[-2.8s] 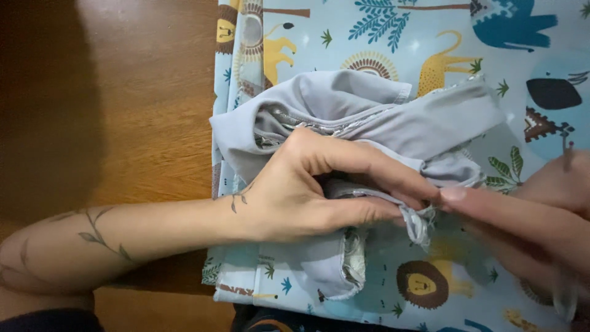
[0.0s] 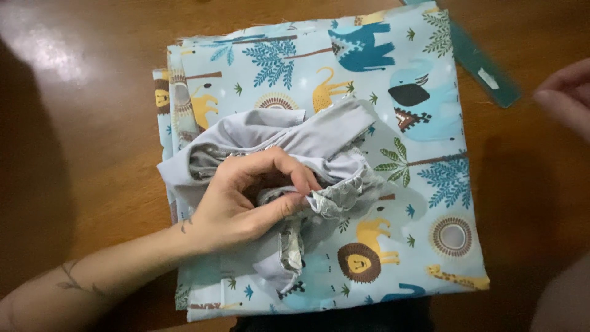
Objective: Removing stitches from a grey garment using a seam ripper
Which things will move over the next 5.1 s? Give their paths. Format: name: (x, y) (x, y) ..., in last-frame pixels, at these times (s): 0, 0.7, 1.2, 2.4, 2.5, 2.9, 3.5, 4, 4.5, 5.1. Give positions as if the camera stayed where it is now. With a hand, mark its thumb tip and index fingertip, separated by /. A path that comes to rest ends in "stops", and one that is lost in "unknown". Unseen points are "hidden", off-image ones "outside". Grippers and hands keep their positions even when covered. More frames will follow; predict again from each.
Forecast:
grey garment: (277, 161) (279, 172) (282, 164) (276, 166) (277, 165) (284, 166) (265, 164) (278, 166) (265, 165) (275, 164)
seam ripper: hidden hidden hidden (429, 199) (433, 198) (435, 196) (438, 193) (441, 191) (460, 135) (432, 197)
left hand: (306, 195)/(302, 196) (311, 201)/(310, 196) (308, 198)/(305, 196) (304, 200)/(303, 196) (303, 198)/(302, 193) (304, 200)/(300, 196) (306, 201)/(299, 189) (306, 203)/(304, 196) (304, 198)/(314, 180) (306, 197)/(321, 180)
right hand: (536, 97)/(540, 95) (502, 102)/(508, 93) (572, 40)/(571, 31) (382, 209)/(348, 185) (385, 213)/(354, 187) (406, 208)/(394, 179) (423, 205)/(391, 156) (386, 197)/(389, 191) (414, 196)/(400, 181) (377, 209)/(351, 175)

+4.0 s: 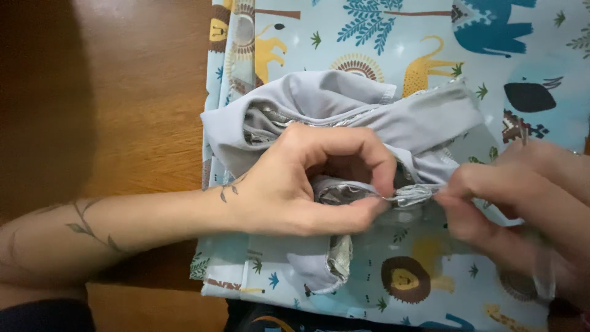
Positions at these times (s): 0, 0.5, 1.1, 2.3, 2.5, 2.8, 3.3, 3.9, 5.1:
seam ripper: (537, 226) (579, 162) (535, 233) (534, 232) (541, 223) (551, 227) (547, 226) (541, 225) (509, 226)
left hand: (381, 204)/(383, 194) (386, 198)/(400, 178) (389, 198)/(409, 181) (392, 200)/(404, 191) (392, 201)/(405, 192) (390, 201)/(404, 193) (390, 194)/(414, 163) (361, 202)/(380, 203) (394, 253)/(397, 224)
right hand: (455, 213)/(461, 206) (483, 218)/(472, 197) (444, 224)/(427, 178) (423, 226)/(421, 188) (435, 213)/(424, 200) (449, 205)/(463, 221) (475, 198)/(449, 158) (463, 228)/(471, 225) (440, 234)/(439, 215)

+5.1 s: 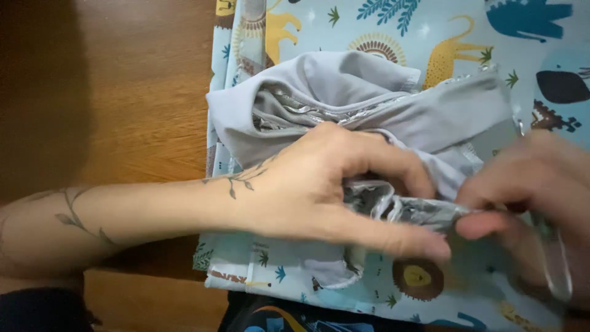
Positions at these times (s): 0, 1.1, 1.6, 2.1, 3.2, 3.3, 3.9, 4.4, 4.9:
grey garment: (358, 136) (362, 134) (353, 125) stops
seam ripper: (544, 226) hidden hidden (489, 276) (469, 260) (465, 258) (467, 255) (463, 255) hidden
left hand: (426, 255)/(425, 222) (412, 252)/(442, 226) (400, 235)/(439, 179) (407, 235)/(440, 183) (406, 228)/(438, 179) (406, 226)/(437, 180) (406, 225)/(436, 179) (406, 227)/(436, 181) (409, 224)/(440, 177)
right hand: (465, 232)/(462, 211) (513, 208)/(477, 159) (521, 301)/(483, 278) (544, 285)/(504, 243) unknown

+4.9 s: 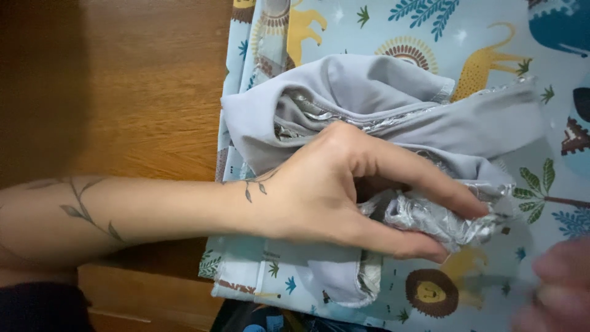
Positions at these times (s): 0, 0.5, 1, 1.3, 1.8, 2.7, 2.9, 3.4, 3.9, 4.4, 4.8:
left hand: (439, 256)/(477, 208) (438, 232)/(467, 192) (439, 236)/(471, 192) (442, 239)/(472, 191) (434, 231)/(472, 191) (436, 235)/(471, 195) (442, 242)/(479, 194) (441, 260)/(461, 149) (440, 267)/(498, 153) (459, 249)/(483, 168) (437, 271)/(471, 252)
right hand: (563, 298)/(531, 295) (460, 238)/(445, 209) (510, 248)/(500, 250) (515, 260)/(532, 277) (493, 235)/(473, 195) (503, 223)/(510, 223) (513, 254)/(487, 189) (472, 200)/(568, 279) (509, 186)/(506, 190) (481, 200)/(492, 130) (470, 218)/(506, 212)

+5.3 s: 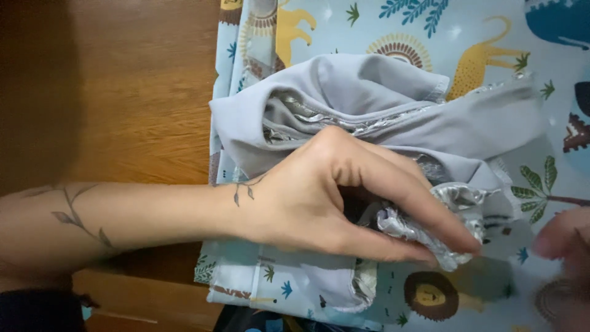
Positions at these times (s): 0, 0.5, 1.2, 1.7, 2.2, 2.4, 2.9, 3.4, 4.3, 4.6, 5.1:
seam ripper: (511, 285) (486, 276) (478, 270) (469, 266) (478, 272) (475, 269) (473, 262) (474, 265) (470, 267) (467, 268) (477, 268)
left hand: (432, 269)/(471, 241) (430, 267)/(467, 237) (431, 266)/(466, 238) (433, 264)/(467, 235) (433, 260)/(467, 231) (435, 260)/(469, 235) (434, 261)/(471, 234) (433, 260)/(467, 231) (436, 260)/(468, 233) stops
right hand: (544, 296)/(544, 251) (500, 291)/(485, 298) outside/(498, 302) outside/(477, 280) outside/(482, 296) outside/(477, 292) outside/(477, 287) (503, 331)/(476, 283) (495, 328)/(470, 264) outside/(453, 261) (489, 326)/(459, 281)

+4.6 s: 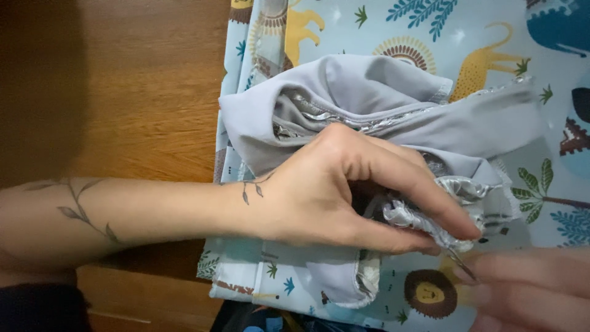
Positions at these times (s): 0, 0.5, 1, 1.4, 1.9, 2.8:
seam ripper: (465, 267) (473, 268) (474, 263) (472, 266) (468, 260) (462, 255)
right hand: outside/(451, 261) (485, 324)/(456, 281) (494, 329)/(467, 258) (491, 316)/(464, 259) (485, 327)/(470, 257) (499, 310)/(476, 250)

